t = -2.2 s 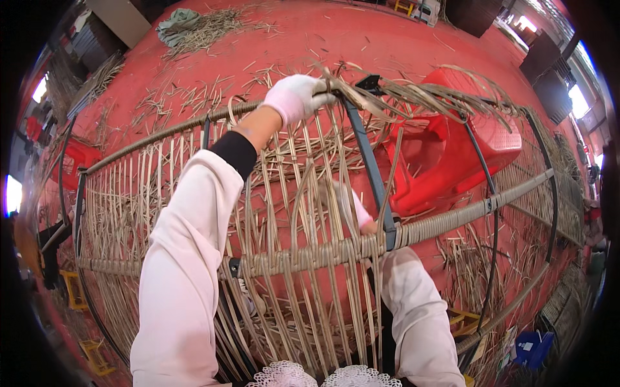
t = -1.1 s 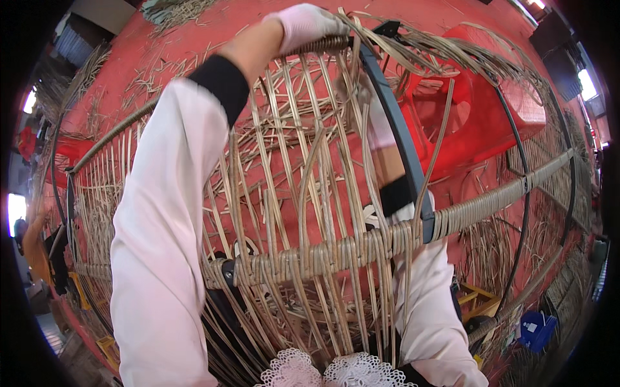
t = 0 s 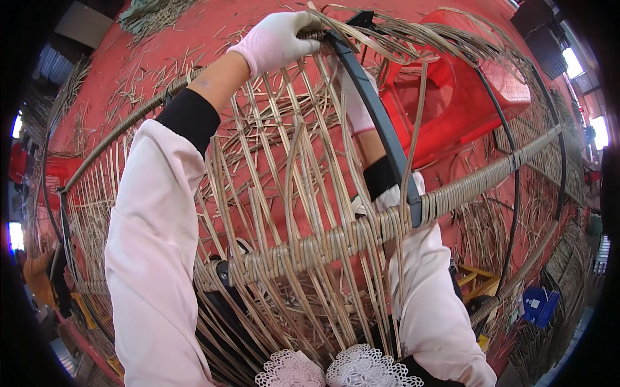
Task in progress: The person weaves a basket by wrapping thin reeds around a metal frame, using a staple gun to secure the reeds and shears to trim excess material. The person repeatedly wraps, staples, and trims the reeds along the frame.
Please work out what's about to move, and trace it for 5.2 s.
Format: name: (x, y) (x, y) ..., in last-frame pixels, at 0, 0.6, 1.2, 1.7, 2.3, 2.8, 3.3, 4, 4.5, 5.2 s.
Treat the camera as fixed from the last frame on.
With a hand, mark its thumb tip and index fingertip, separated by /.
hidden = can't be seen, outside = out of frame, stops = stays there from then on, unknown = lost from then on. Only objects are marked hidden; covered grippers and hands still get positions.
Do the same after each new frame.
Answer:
thin tan reed strand: (325, 63) (337, 70) (394, 275) (400, 322) (402, 324) (452, 349) (438, 307) (387, 178) (387, 177) (397, 161)
left hand: (318, 40)/(321, 25) (325, 22)/(324, 25) (267, 67)/(286, 48) (398, 365)/(402, 358) (409, 344)/(409, 345) (463, 336)/(462, 338) (367, 177)/(344, 179) (408, 222)/(399, 181) (420, 210)/(412, 183) (335, 207)/(326, 169)

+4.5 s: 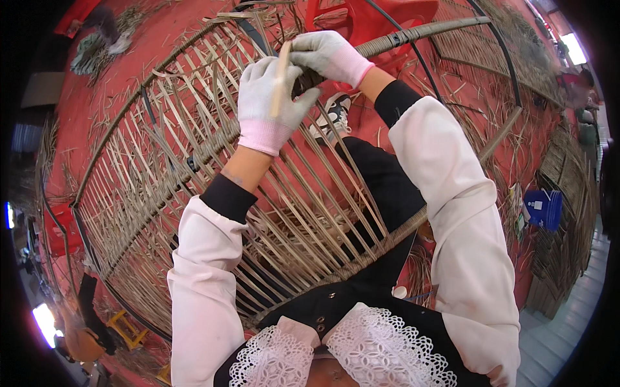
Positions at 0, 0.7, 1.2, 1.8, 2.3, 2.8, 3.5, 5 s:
thin tan reed strand: (281, 77) (292, 69) (300, 58) (301, 47) (304, 38) (291, 33) (271, 60) (261, 69)
left hand: (313, 90)/(296, 74) (246, 101)/(235, 83) (302, 101)/(274, 84) (283, 102)/(271, 88) (238, 67)/(254, 70) (261, 59)/(273, 79) (264, 65)/(272, 74) (259, 86)/(251, 85)
right hand: (287, 60)/(284, 54) (282, 60)/(281, 58) (281, 61)/(281, 62) (281, 60)/(282, 61) (283, 57)/(282, 59) (281, 59)/(280, 58) (273, 65)/(275, 60) (259, 65)/(263, 62)

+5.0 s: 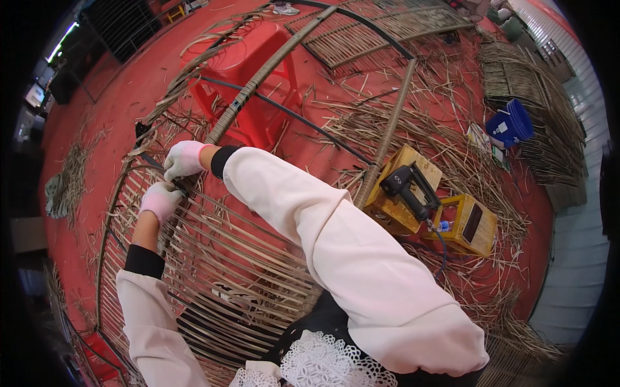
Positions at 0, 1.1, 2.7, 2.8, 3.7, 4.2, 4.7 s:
black pneumatic staple gun: (409, 189) (409, 189) (409, 189) (409, 189) (409, 189) (410, 188) (429, 185)
thin tan reed strand: (172, 182) (171, 175) (195, 194) (195, 194) (180, 181) (189, 179) (197, 172)
left hand: (177, 195)/(174, 195) (174, 183)/(181, 181) (191, 189)/(180, 189) (191, 189)/(180, 189) (186, 184)/(187, 178) (185, 179)/(186, 176) (186, 176)/(183, 172)
right hand: (167, 181)/(171, 176) (173, 174)/(174, 171) (194, 196)/(192, 195) (194, 197)/(192, 197) (177, 189)/(183, 194) (405, 205)/(418, 194) (429, 194)/(430, 194)

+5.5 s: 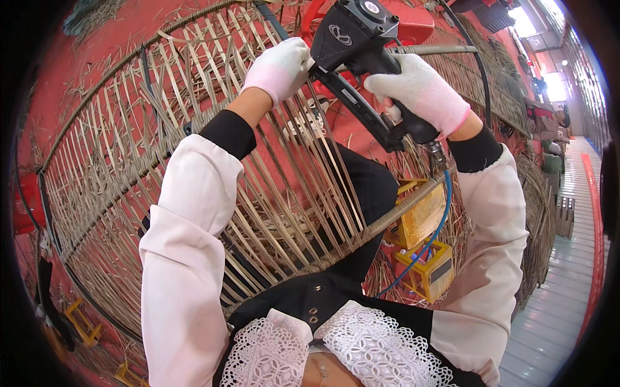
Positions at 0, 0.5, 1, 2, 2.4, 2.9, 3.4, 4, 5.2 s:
black pneumatic staple gun: (368, 68) (409, 102) (437, 197) hidden hidden hidden hidden hidden hidden
thin tan reed strand: hidden hidden (259, 31) (197, 34) (205, 26) (243, 4) (254, 10) outside hidden
left hand: (309, 62)/(302, 62) (314, 55)/(303, 60) (269, 38)/(263, 47) (246, 13)/(254, 5) (244, 11)/(250, 6) outside outside outside outside
right hand: (366, 85)/(378, 93) (410, 114)/(419, 130) (434, 209)/(444, 204) (290, 107)/(285, 101) (278, 40)/(270, 36) (262, 6)/(256, 3) (266, 13)/(262, 9) (250, 2)/(246, 1) (280, 21)/(273, 19)

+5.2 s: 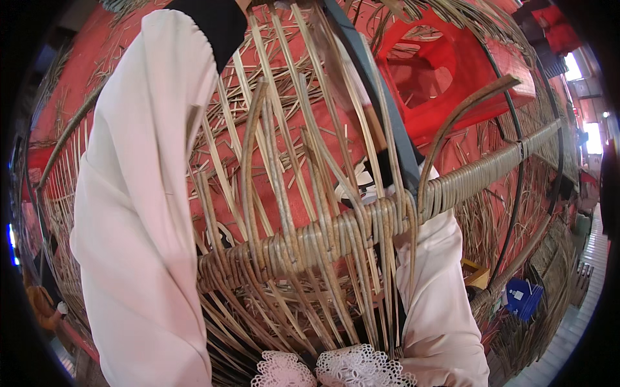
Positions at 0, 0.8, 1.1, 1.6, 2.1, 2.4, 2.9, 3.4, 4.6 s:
thin tan reed strand: hidden (362, 23) (355, 12) outside (349, 14) (371, 77) (394, 202) (397, 286) (431, 348)
left hand: outside outside outside outside outside outside outside (391, 380)/(384, 359) (430, 334)/(446, 332)
right hand: (357, 43)/(346, 37) (338, 33)/(332, 30) (364, 43)/(358, 38) (353, 5)/(342, 10) (342, 28)/(343, 13) (332, 20)/(331, 8) (378, 156)/(372, 154) (403, 321)/(400, 320) (416, 346)/(404, 340)

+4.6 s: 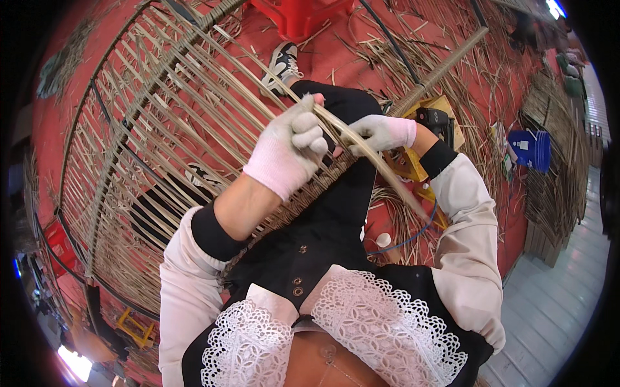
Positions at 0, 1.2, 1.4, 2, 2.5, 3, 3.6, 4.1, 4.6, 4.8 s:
black pneumatic staple gun: (436, 126) (436, 126) (436, 126) (436, 126) (436, 126) (436, 126) (442, 126) outside outside outside
thin tan reed strand: (354, 140) (198, 15) (204, 13) (198, 10) (216, 31) (219, 13) (218, 17) (223, 9) stops
left hand: (308, 105)/(320, 95) (211, 22)/(193, 16) (223, 23)/(209, 18) (209, 29)/(203, 22) (211, 26)/(199, 24) (206, 21)/(208, 18) (216, 11)/(214, 20) (220, 10)/(222, 17) (219, 15)/(224, 19) (214, 23)/(217, 28)
right hand: (352, 155)/(339, 155) (208, 15)/(211, 14) (204, 14)/(210, 14) (195, 5)/(200, 3) (219, 39)/(219, 40) (252, 8)/(244, 5) (437, 140)/(440, 137) outside outside outside

